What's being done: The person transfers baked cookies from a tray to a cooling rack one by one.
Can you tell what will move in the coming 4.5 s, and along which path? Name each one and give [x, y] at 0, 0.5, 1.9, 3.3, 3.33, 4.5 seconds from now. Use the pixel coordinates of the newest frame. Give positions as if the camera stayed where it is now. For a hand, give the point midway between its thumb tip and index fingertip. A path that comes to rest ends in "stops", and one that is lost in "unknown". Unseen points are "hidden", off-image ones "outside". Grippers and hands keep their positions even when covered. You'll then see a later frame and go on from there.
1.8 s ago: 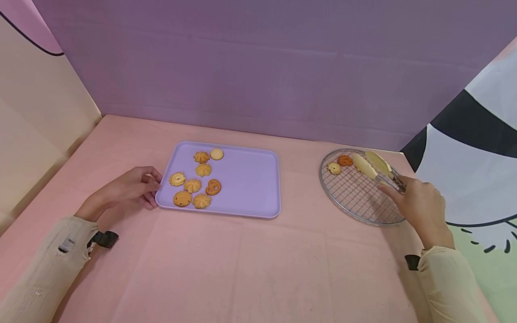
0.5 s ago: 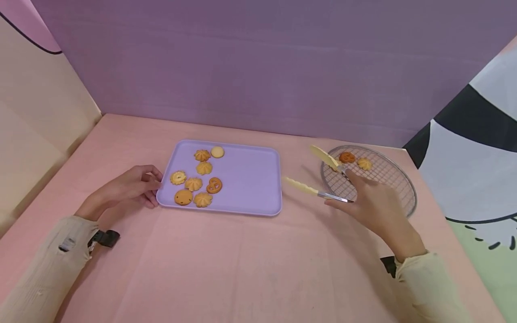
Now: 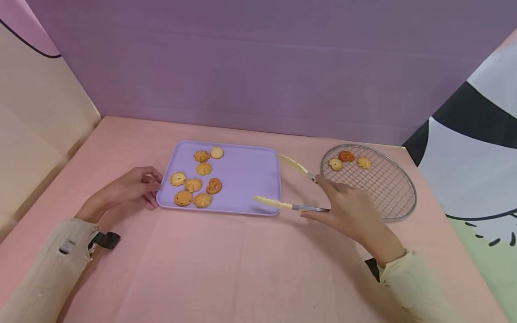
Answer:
metal tongs with pale yellow tips: [303, 192] [277, 192] [246, 187] [278, 186] [281, 186] [366, 170]
orange-brown round cookie: [214, 186] [214, 186] [214, 184] [244, 175] [246, 174] [332, 147]
right hand: [318, 196] [294, 195] [262, 189] [293, 190] [295, 190] [371, 176]

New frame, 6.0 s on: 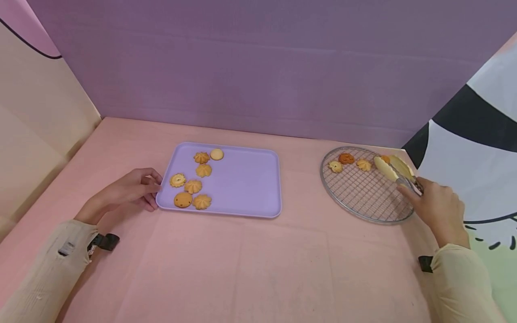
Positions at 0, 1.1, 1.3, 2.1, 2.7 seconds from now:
metal tongs with pale yellow tips: hidden [403, 176] [398, 173] [373, 168] [335, 176]

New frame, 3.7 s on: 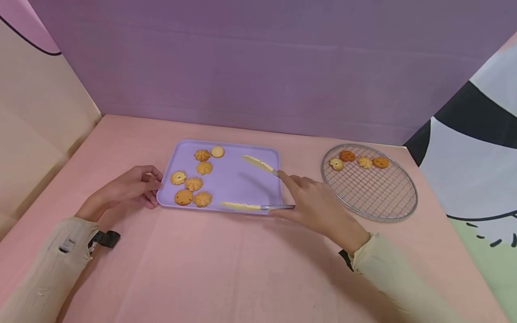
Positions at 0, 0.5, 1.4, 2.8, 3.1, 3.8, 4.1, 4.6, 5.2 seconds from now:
metal tongs with pale yellow tips: [270, 189] [245, 192] [229, 194] [266, 187] [275, 189] [311, 193] [333, 194] [370, 192] [406, 193]
golden swirl cookie: [203, 199] [203, 199] [192, 197] [226, 182] [234, 181] [269, 179] [290, 176] [329, 168] [369, 167]
round chocolate chip cookie: [183, 196] [183, 196] [174, 195] stops
right hand: [283, 192] [262, 193] [244, 193] [282, 189] [291, 190] [329, 196] [348, 199] [382, 199] [416, 198]

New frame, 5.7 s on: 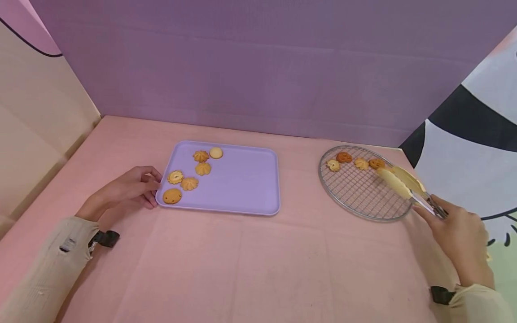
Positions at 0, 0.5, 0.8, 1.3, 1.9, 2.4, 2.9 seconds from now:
metal tongs with pale yellow tips: [418, 196] [421, 199] [420, 200] [422, 200] [409, 193] [388, 189] [353, 188]
right hand: [427, 200] [431, 202] [429, 205] [433, 204] [420, 198] [398, 194] [365, 192]

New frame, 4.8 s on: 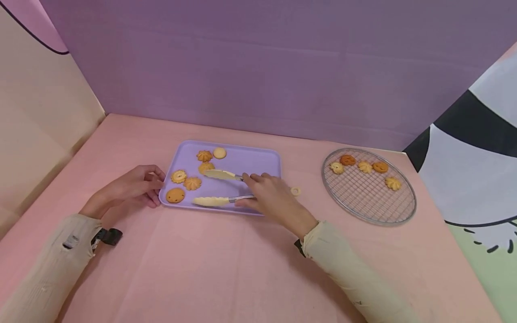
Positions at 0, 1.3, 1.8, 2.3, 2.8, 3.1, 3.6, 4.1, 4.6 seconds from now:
metal tongs with pale yellow tips: [233, 189] [226, 188] [233, 190] [251, 196] [275, 203] [286, 206] [304, 210] [325, 206] [349, 201]
golden swirl cookie: [192, 183] [195, 184] [203, 187] [216, 189] [238, 191] [249, 192] [265, 192] [286, 186] [312, 176]
right hand: [250, 189] [241, 190] [248, 192] [266, 198] [289, 206] [300, 209] [317, 213] [337, 211] [359, 206]

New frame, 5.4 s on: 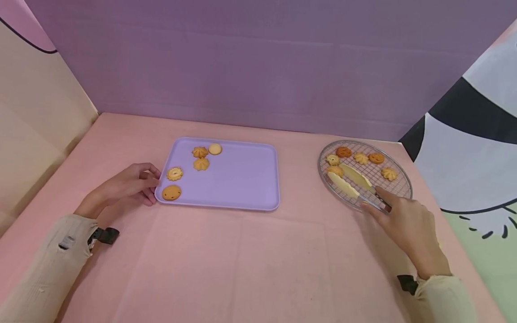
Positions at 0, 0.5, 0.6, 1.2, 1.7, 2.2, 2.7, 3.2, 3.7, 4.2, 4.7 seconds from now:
metal tongs with pale yellow tips: [366, 193] [365, 195] [365, 195] [368, 192] [354, 192] [337, 194] [321, 192] [302, 190] [279, 186] [255, 182] [238, 182]
right hand: [375, 196] [374, 197] [374, 197] [377, 195] [364, 197] [349, 197] [331, 194] [315, 194] [293, 190] [270, 185] [253, 183]

